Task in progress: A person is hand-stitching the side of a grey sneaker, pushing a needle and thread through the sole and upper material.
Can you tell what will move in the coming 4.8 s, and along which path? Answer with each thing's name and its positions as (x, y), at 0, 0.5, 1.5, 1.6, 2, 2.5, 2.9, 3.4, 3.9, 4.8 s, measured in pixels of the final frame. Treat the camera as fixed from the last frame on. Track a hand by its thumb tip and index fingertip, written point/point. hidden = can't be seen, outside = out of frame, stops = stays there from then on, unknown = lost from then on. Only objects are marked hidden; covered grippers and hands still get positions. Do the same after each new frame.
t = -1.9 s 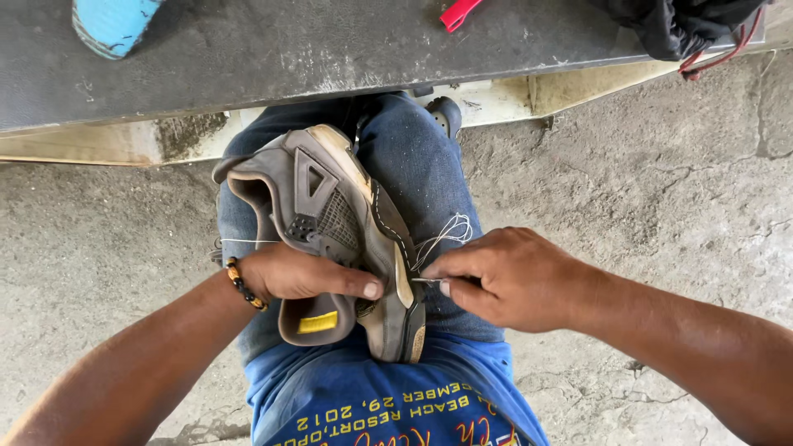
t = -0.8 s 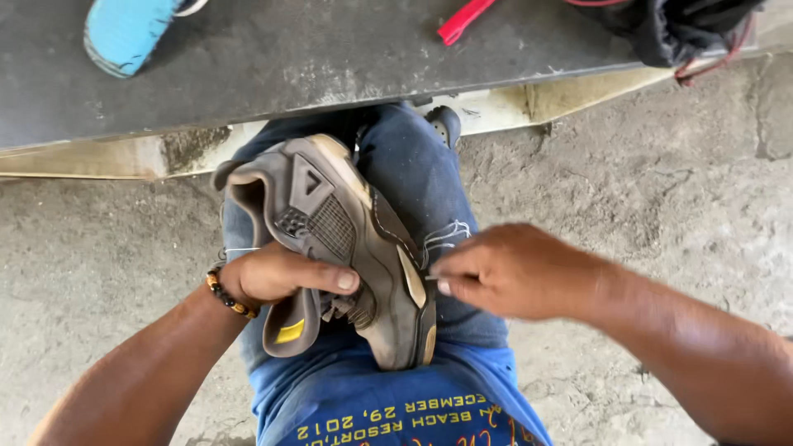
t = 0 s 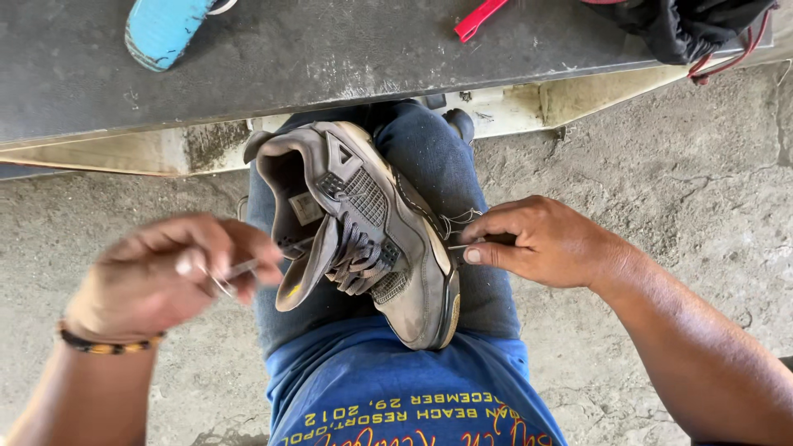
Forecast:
stitching awl: (466, 247) (466, 246) (467, 256) (469, 257) (463, 261) (465, 256) (516, 237) (585, 259) (466, 258) (481, 273)
white thread: (254, 264) (267, 230) (464, 227) (467, 228) (462, 230) (462, 226) (468, 230) (490, 252) (254, 201) (462, 234)
left hand: (204, 267)/(227, 280) (214, 258)/(228, 242) (363, 291)/(393, 259) (366, 285)/(389, 251) (332, 287)/(363, 253) (341, 301)/(381, 256) (327, 298)/(359, 262) (353, 225)/(369, 198) (208, 193)/(168, 236) (334, 274)/(344, 241)
right hand: (470, 265)/(462, 248) (471, 265)/(465, 249) (474, 267)/(463, 252) (475, 269)/(465, 255) (473, 273)/(464, 262) (448, 275)/(491, 277) (472, 268)/(533, 269) (591, 266)/(599, 304) (433, 308)/(467, 294) (491, 292)/(480, 279)

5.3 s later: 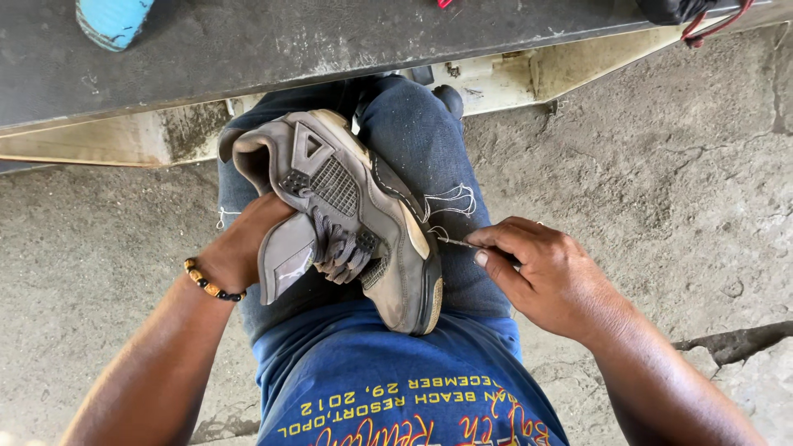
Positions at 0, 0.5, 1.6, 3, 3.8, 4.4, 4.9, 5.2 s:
stitching awl: (473, 247) (471, 252) (479, 268) (475, 249) (460, 225) (460, 220) (464, 215) (561, 210)
left hand: (324, 235)/(337, 203) (332, 247)/(339, 205) (321, 227)/(326, 206) (320, 217)/(324, 202) (325, 219)/(326, 214) (327, 220)/(327, 210) (325, 227)/(324, 219) (317, 174)/(312, 159)
right hand: (484, 261)/(472, 250) (486, 273)/(468, 270) (488, 282)/(476, 287) (481, 260)/(473, 257) (476, 238)/(462, 226) (476, 236)/(463, 225) (461, 239)/(459, 255) (548, 234)/(541, 271)

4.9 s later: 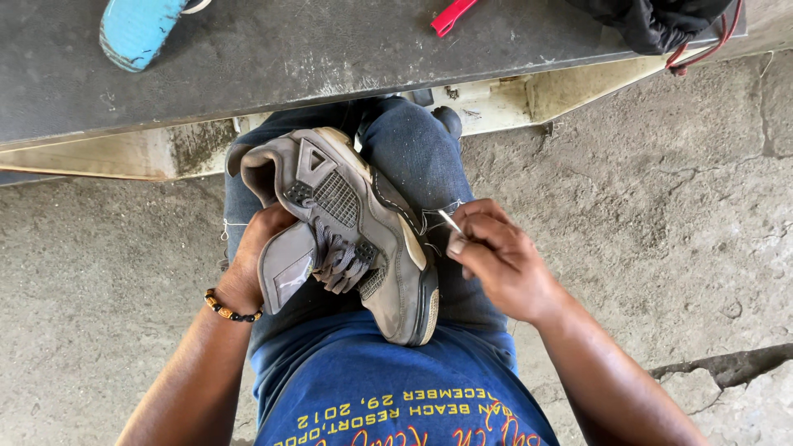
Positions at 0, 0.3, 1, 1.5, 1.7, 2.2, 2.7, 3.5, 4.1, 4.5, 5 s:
stitching awl: (457, 229) (546, 224) (500, 227) (507, 232) (498, 233) (447, 243) (509, 232) (490, 262) (467, 257) (472, 260) (469, 219)
white thread: (437, 223) (442, 220) (445, 235) (445, 229) (445, 227) (441, 224) (448, 241) (438, 226) (442, 232) (443, 232) (440, 226)
left hand: (324, 240)/(322, 233) (317, 189)/(313, 175) (283, 219)/(286, 225) (309, 246)/(318, 215) (305, 247)/(309, 219) (306, 242)/(312, 217) (303, 234)/(302, 221) (301, 228)/(298, 224) (302, 223)/(300, 218) stops
right hand: (455, 253)/(453, 268) (534, 246)/(529, 281) (484, 251)/(491, 270) (476, 248)/(461, 231) (467, 256)/(453, 225) (441, 261)/(428, 228) (491, 252)/(485, 276) (493, 259)/(479, 266) (478, 270)/(462, 259) (484, 272)/(469, 265) (477, 236)/(470, 229)

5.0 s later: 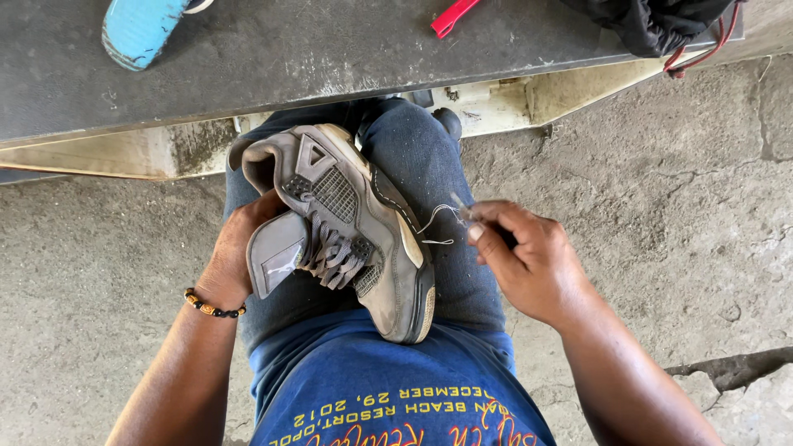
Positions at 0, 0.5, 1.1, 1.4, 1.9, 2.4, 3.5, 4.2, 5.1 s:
stitching awl: (468, 217) (473, 254) (471, 247) (469, 253) (453, 246) (465, 255) (454, 256) (448, 259) (456, 265)
right hand: (477, 234)/(469, 227) (485, 271)/(472, 261) (484, 260)/(472, 252) (482, 265)/(472, 258) (468, 260)/(457, 253) (476, 266)/(467, 261) (464, 270)/(457, 265) (453, 271)/(443, 264) (466, 279)/(453, 271)

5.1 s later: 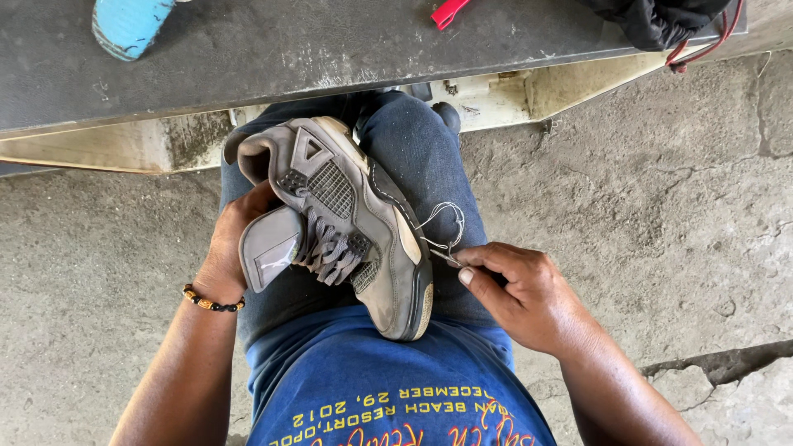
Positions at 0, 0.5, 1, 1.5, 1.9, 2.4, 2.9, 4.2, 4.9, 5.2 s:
stitching awl: (456, 261) (447, 249) (447, 242) (457, 235) (449, 238) (446, 221) (448, 234) (503, 239) (446, 246) (451, 240)
white thread: (441, 230) (440, 225) (438, 225) (437, 222) (434, 222) (430, 224) (430, 233) (462, 221) (429, 236) (430, 236)
left hand: (298, 208)/(299, 203) (301, 211)/(297, 208) (299, 209)/(297, 207) (294, 210)/(292, 210) (301, 210)/(299, 208) (306, 213)/(304, 202) (299, 213)/(299, 204) (297, 240)/(306, 205) (289, 260)/(302, 215) (260, 207)/(234, 234)
right hand: (467, 276)/(453, 268) (460, 263)/(447, 256) (455, 254)/(441, 246) (469, 244)/(454, 240) (456, 250)/(443, 243) (466, 233)/(446, 226) (460, 245)/(447, 238) (500, 256)/(491, 259) (411, 277)/(442, 247) (408, 273)/(459, 266)

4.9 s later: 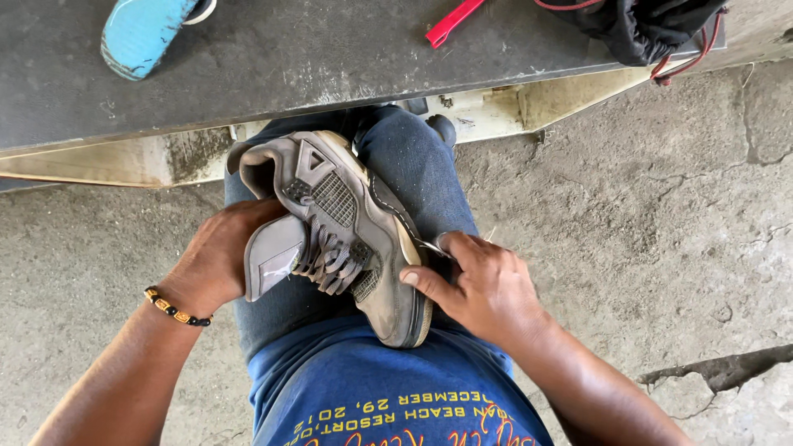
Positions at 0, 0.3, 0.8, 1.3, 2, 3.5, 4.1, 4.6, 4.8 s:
stitching awl: (444, 254) (449, 248) (427, 246) (514, 223) (466, 292) (464, 280) stops
white thread: (428, 244) (428, 245) (230, 215) (447, 232) (440, 273) (441, 267) stops
left hand: (291, 269)/(304, 225) (262, 218)/(237, 244) (218, 215)/(182, 250) (267, 246)/(288, 226) (338, 278)/(375, 247) (339, 278)/(369, 242) (341, 278)/(371, 243) stops
right hand: (410, 285)/(440, 255) (408, 281)/(456, 273) (406, 272)/(441, 269) (508, 246)/(482, 229) (475, 320)/(452, 287) (476, 298)/(450, 275) (478, 304)/(457, 274) (474, 296)/(454, 266) (472, 303)/(452, 275)

